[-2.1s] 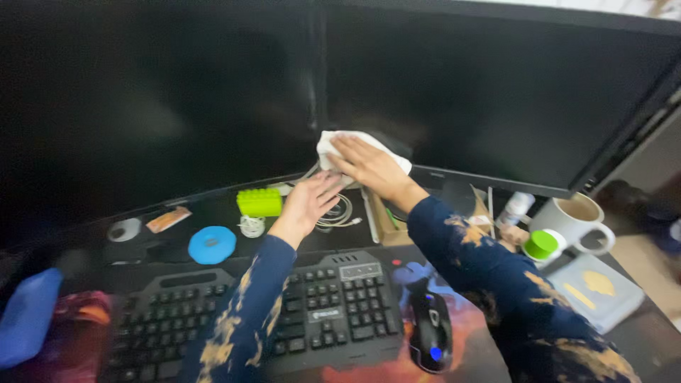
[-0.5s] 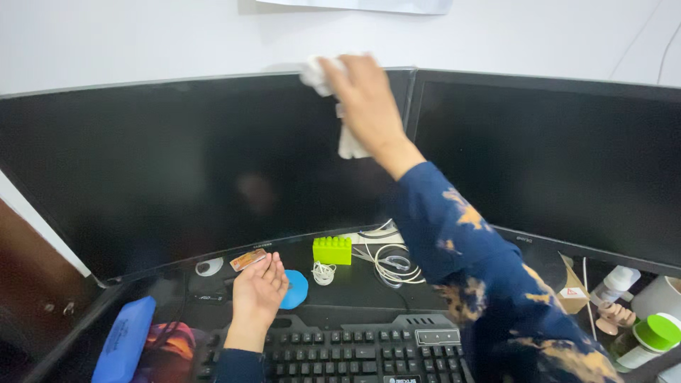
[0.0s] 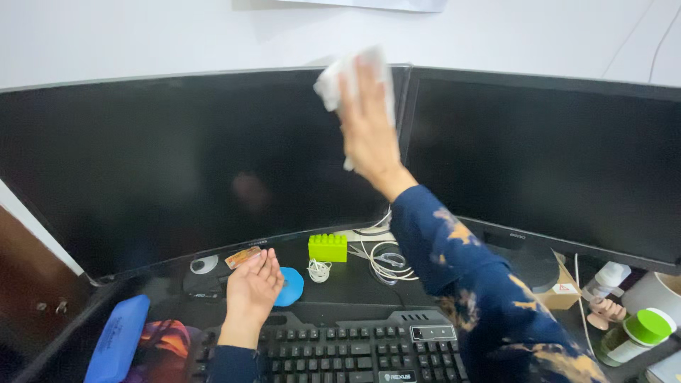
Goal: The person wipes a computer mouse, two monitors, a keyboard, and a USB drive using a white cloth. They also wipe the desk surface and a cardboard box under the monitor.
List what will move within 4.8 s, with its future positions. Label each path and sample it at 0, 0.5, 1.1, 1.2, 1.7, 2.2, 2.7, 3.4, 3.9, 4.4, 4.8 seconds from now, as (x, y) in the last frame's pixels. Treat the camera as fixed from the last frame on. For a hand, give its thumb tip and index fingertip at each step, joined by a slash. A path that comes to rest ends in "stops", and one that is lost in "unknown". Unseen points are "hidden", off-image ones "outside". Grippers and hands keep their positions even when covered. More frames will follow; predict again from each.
white cloth: (356, 94) (365, 141) (334, 208) (343, 200) (309, 173) (297, 231) (346, 222) (385, 221) (395, 209) (383, 221) (362, 223)
right hand: (353, 115)/(346, 71) (366, 159)/(351, 133) (331, 226)/(303, 218) (352, 214)/(321, 212) (314, 196)/(288, 182) (295, 249)/(271, 241) (359, 238)/(332, 234) (391, 235)/(379, 229) (400, 209)/(397, 197) (397, 231)/(374, 225) (373, 237)/(352, 233)

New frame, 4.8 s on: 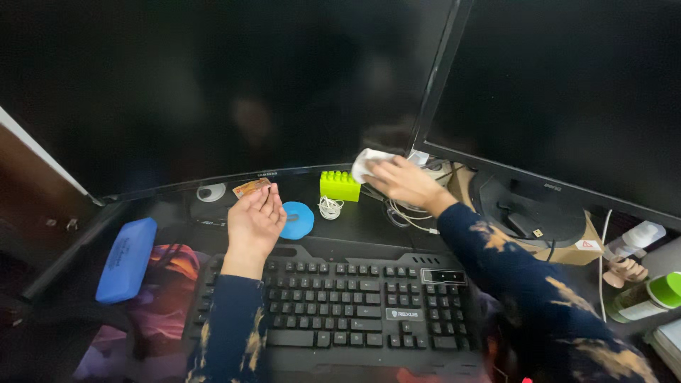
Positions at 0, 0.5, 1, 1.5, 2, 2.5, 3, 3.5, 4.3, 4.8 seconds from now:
white cloth: (372, 166) (322, 171) (262, 180) (301, 65) (290, 147) (310, 9) (120, 12) (235, 35) (194, 20) (19, 32)
left hand: (258, 192)/(266, 188) (244, 204)/(252, 200) (234, 212)/(240, 209) (240, 210)/(244, 207) (240, 211)/(244, 208) (240, 215)/(246, 209) (236, 213)/(241, 207) (206, 210)/(211, 206) (181, 215)/(194, 205) (171, 218)/(178, 208)
right hand: (383, 181)/(362, 175) (331, 191)/(319, 182) (266, 202)/(245, 190) (304, 72)/(285, 56) (301, 163)/(273, 147) outside (131, 10)/outside (239, 36)/outside (205, 16)/outside outside

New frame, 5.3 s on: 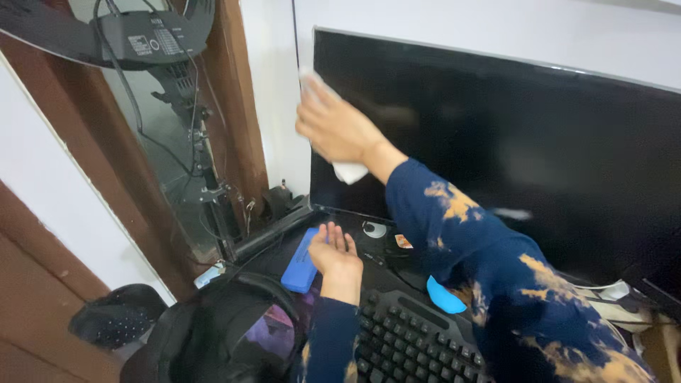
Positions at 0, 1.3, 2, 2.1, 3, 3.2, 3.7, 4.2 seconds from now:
white cloth: (332, 133) (327, 200) (362, 221) (374, 222) (386, 223) (346, 213) (372, 220) (463, 243)
left hand: (320, 230)/(322, 224) (307, 236)/(310, 232) (312, 240)/(312, 232) (313, 239)/(313, 232) (322, 239)/(319, 232) (316, 239)/(315, 232) (316, 237)/(315, 231) (325, 238)/(322, 229)
right hand: (311, 139)/(307, 122) (315, 206)/(305, 191) (362, 242)/(338, 221) (377, 243)/(355, 223) (391, 248)/(372, 228) (344, 240)/(325, 217) (381, 244)/(355, 223) (482, 258)/(442, 242)

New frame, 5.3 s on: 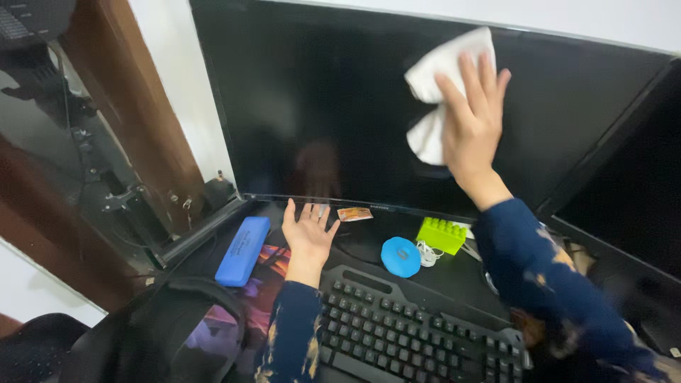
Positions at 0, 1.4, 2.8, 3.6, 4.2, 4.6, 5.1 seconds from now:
white cloth: (447, 94) (325, 191) (345, 61) (504, 85) (477, 156) (452, 79) (382, 88)
left hand: (290, 201)/(311, 199) (281, 205)/(319, 199) (279, 207)/(311, 201) (276, 207)/(306, 204) stops
right hand: (449, 99)/(436, 76) (336, 212)/(307, 191) (345, 32)/outside (501, 77)/(520, 33) (476, 161)/(471, 135) (461, 80)/(456, 40) (388, 103)/(367, 65)

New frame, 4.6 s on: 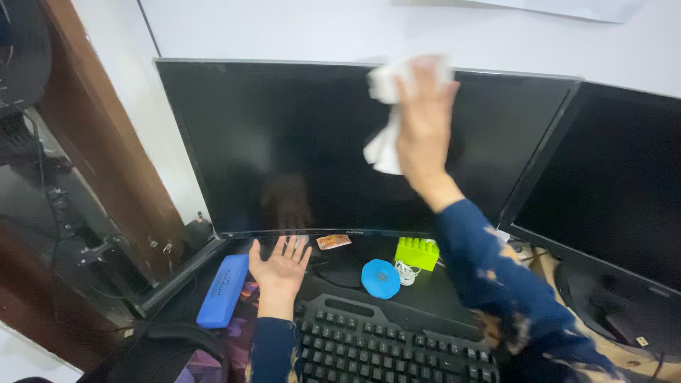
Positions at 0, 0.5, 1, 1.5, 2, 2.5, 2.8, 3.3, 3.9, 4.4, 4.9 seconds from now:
white cloth: (401, 109) (340, 120) (514, 132) (422, 126) (513, 110) (435, 212) (486, 144) (398, 210) (409, 116) (412, 188) (332, 148)
left hand: (254, 241)/(286, 233) (252, 242)/(284, 234) (253, 241)/(284, 237) (268, 244)/(294, 239) (284, 243)/(301, 241) (294, 240)/(316, 238) (296, 240)/(318, 236) (296, 242)/(317, 237) (303, 245)/(310, 249) (301, 249)/(302, 258) (304, 249)/(308, 256)
right hand: (410, 109)/(399, 76) (348, 133)/(324, 102) (508, 132)/(515, 100) (422, 139)/(401, 113) (507, 108)/(519, 72) (445, 234)/(422, 210) (482, 155)/(482, 124) (418, 231)/(384, 208) (411, 130)/(401, 97) (413, 204)/(397, 179) (338, 169)/(318, 141)

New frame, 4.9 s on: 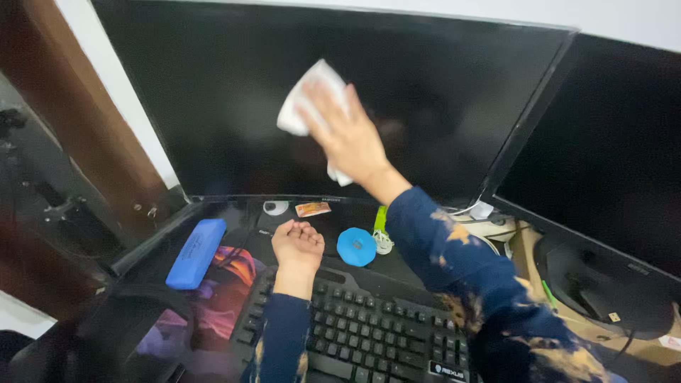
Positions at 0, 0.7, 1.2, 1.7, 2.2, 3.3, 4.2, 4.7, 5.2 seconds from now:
white cloth: (317, 112) (333, 196) (278, 197) (220, 198) (193, 197) (213, 189) (307, 116) (322, 217) (438, 250)
left hand: (291, 220)/(295, 227) (297, 228)/(299, 229) (268, 234)/(270, 235) (243, 238)/(246, 237) (246, 236)/(248, 237) (253, 235)/(256, 234) (259, 211)/(276, 196) (324, 213)/(311, 201) (383, 253)/(380, 244)
right hand: (324, 135)/(302, 104) (349, 213)/(319, 203) (282, 215)/(263, 203) (217, 219)/(193, 208) (196, 213)/(178, 199) (192, 190)/(177, 179) (316, 127)/(288, 109) (328, 208)/(323, 190) (434, 234)/(437, 214)

